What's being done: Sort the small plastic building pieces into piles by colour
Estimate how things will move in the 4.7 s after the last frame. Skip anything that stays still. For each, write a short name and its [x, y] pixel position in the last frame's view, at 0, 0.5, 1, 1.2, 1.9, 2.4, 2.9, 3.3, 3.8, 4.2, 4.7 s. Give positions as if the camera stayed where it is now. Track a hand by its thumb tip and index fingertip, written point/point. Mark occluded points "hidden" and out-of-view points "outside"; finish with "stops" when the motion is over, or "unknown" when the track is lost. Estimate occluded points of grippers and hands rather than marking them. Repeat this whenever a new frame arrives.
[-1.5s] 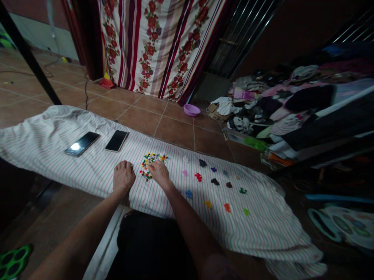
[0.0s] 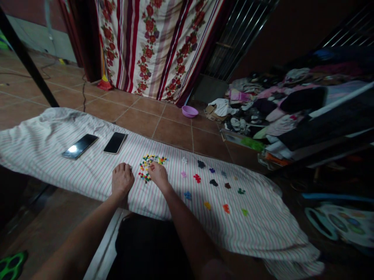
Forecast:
small dark grey building piece: [150, 167] [159, 169] [170, 169] [179, 169] [205, 167] [201, 165] hidden hidden hidden hidden hidden
right hand: [150, 168]/[148, 168] [157, 172]/[157, 170] [169, 170]/[168, 169] [178, 170]/[177, 168] [206, 168]/[205, 165] [203, 166]/[201, 164] [196, 163]/[197, 159] [196, 165]/[194, 163] [199, 167]/[195, 161] [199, 169]/[198, 162] [196, 168]/[195, 161]

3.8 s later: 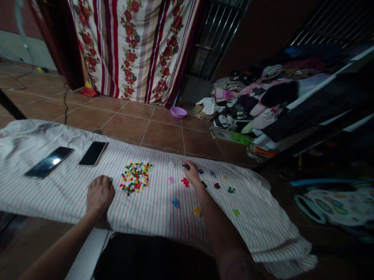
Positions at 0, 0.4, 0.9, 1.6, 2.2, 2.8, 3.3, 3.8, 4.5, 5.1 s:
small dark grey building piece: hidden hidden hidden hidden hidden hidden [138, 165] [149, 167] [181, 167] [190, 167]
right hand: [187, 169]/[183, 164] [187, 172]/[186, 164] [184, 171]/[183, 163] [183, 164]/[180, 164] [141, 167]/[138, 168] [137, 168]/[134, 169] [140, 168]/[135, 167] [151, 169]/[148, 168] [182, 169]/[179, 167] [190, 169]/[188, 166]

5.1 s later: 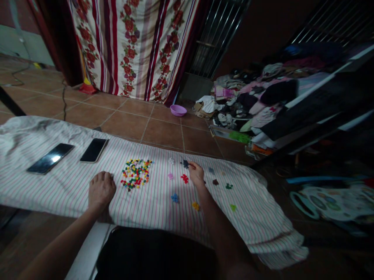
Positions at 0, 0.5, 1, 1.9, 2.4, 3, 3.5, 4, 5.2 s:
small light grey building piece: hidden hidden hidden hidden hidden [144, 158] [156, 163] [179, 166] [216, 173]
right hand: [190, 166]/[188, 163] [189, 165]/[186, 161] [191, 166]/[187, 164] [149, 164]/[145, 163] [144, 161]/[140, 160] [144, 161]/[141, 159] [156, 164]/[154, 164] [179, 167]/[176, 167] [219, 175]/[216, 172]

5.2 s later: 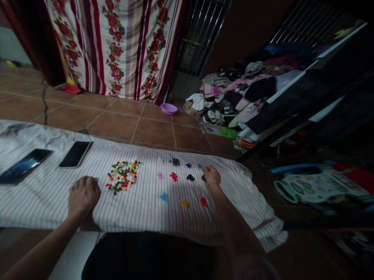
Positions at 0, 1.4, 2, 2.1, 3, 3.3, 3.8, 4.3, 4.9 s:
small dark grey building piece: hidden hidden hidden hidden hidden [137, 161] [139, 158] [157, 157] [176, 162]
right hand: [207, 170]/[205, 168] [205, 170]/[202, 166] [199, 164]/[196, 160] [193, 162]/[190, 158] [139, 160]/[136, 159] [138, 162]/[135, 161] [140, 161]/[137, 159] [158, 160]/[154, 158] [177, 164]/[176, 162]

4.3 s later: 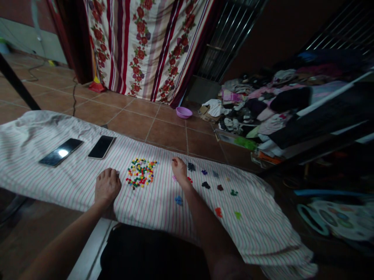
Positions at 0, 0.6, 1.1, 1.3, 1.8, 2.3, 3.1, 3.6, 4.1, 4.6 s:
small dark grey building piece: [174, 160] [192, 168] [188, 166] [187, 166] hidden hidden hidden hidden hidden hidden
right hand: [174, 163]/[171, 160] [193, 169]/[192, 167] [190, 170]/[187, 168] [190, 169]/[186, 167] [187, 167]/[187, 162] [186, 165]/[183, 163] [178, 161]/[174, 160] [150, 162]/[147, 164] [145, 163]/[143, 163] [145, 162]/[143, 163]

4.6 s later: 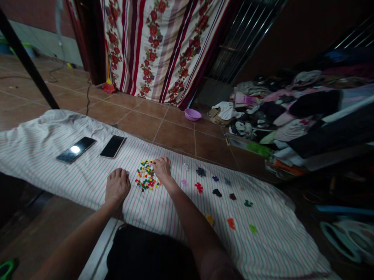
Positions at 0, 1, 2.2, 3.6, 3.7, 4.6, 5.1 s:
small light grey building piece: [153, 163] [166, 166] [229, 181] [225, 179] hidden hidden hidden
right hand: [154, 164]/[152, 165] [168, 168]/[165, 168] [231, 183]/[227, 179] [228, 182]/[222, 177] [226, 181]/[219, 177] [175, 172]/[169, 170] [158, 166]/[154, 164]

